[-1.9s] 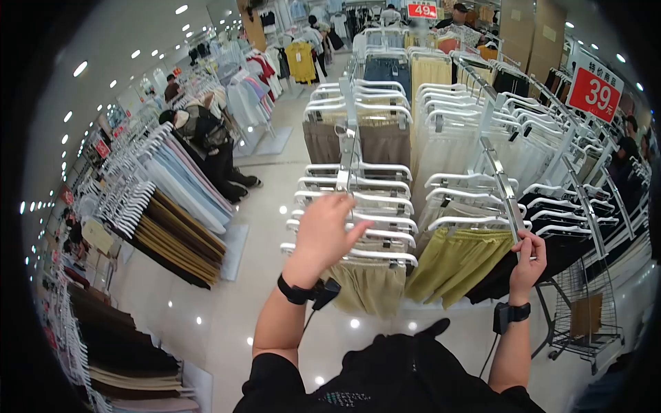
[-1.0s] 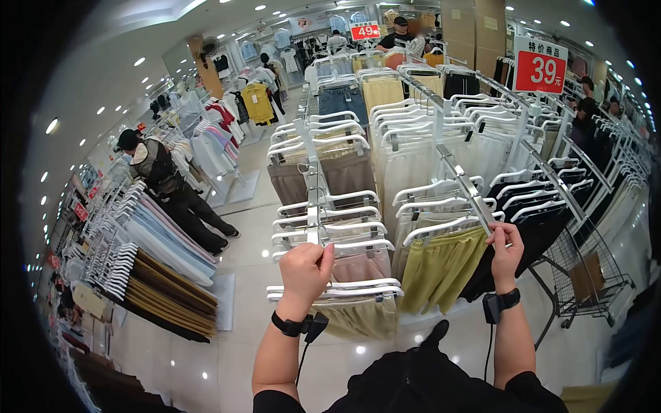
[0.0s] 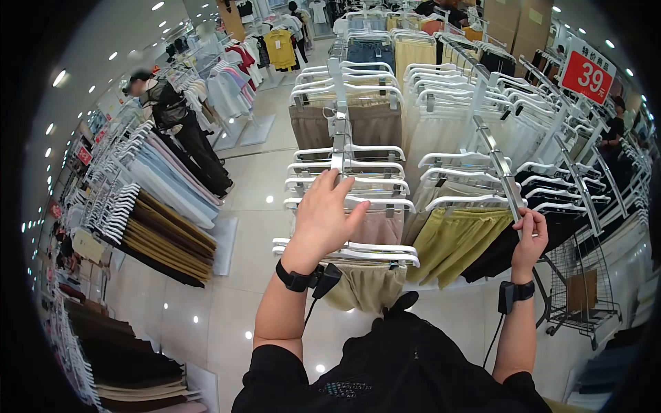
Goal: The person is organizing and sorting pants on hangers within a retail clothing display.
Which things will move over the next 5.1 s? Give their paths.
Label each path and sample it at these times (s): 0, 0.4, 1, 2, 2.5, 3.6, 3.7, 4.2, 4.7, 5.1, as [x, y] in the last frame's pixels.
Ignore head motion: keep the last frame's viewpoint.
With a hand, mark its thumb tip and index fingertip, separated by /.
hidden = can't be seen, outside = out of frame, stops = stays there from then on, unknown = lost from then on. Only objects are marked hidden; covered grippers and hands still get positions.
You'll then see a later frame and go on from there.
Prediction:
beige pants on white hanger: [359, 253] [359, 253] [359, 253] [359, 253] [359, 253] [359, 253] [359, 253] [359, 253] [359, 253] [379, 252]
pink pants on white hanger: [370, 224] [370, 224] [361, 244] [349, 246] [349, 246] [358, 228] [366, 229] [377, 228] [377, 224] [358, 227]
left hand: [363, 202]/[348, 175] [363, 203]/[350, 179] [343, 191]/[334, 209] [343, 191]/[336, 203] [306, 217]/[312, 210] [314, 195]/[317, 195] [315, 198]/[317, 198] [312, 202]/[314, 202] [298, 222]/[306, 216] [306, 245]/[310, 243]
right hand: [527, 211]/[521, 207] [527, 209]/[521, 207] [526, 211]/[520, 207] [526, 215]/[521, 211] [537, 217]/[534, 210] [323, 238]/[329, 229] [322, 238]/[327, 228] [320, 238]/[328, 234] stops

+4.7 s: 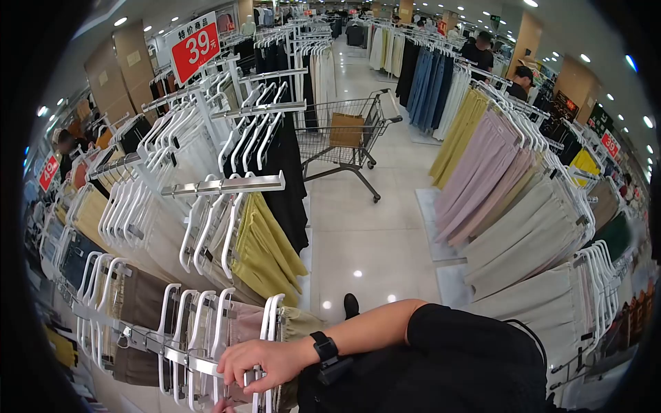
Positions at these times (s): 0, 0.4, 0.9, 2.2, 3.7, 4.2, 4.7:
khaki pants on white hanger: [294, 336] [294, 336] [294, 336] [294, 336] [262, 384] stops
beige pants on white hanger: [268, 328] [268, 332] [259, 337] [238, 384] stops
pink pants on white hanger: [240, 328] [243, 351] stops
left hand: [236, 406]/[230, 398] [261, 402]/[259, 398] [253, 397]/[253, 397] [238, 403]/[227, 398] [260, 393]/[253, 386] stops
right hand: [250, 390]/[250, 380] [247, 389]/[248, 381] [246, 386]/[247, 381] [253, 386]/[237, 378] stops

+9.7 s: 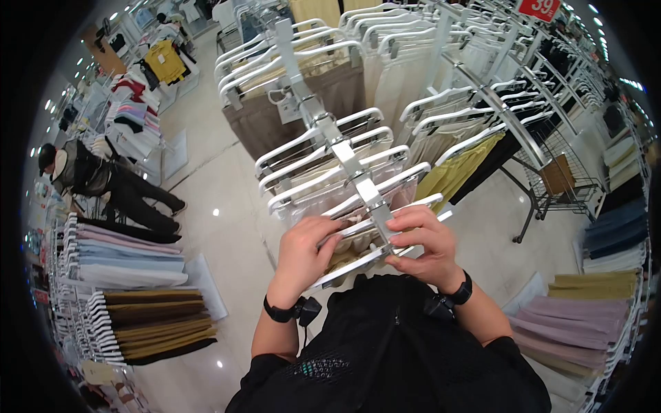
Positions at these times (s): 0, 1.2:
left hand: [336, 239]/[339, 228] [316, 236]/[321, 230]

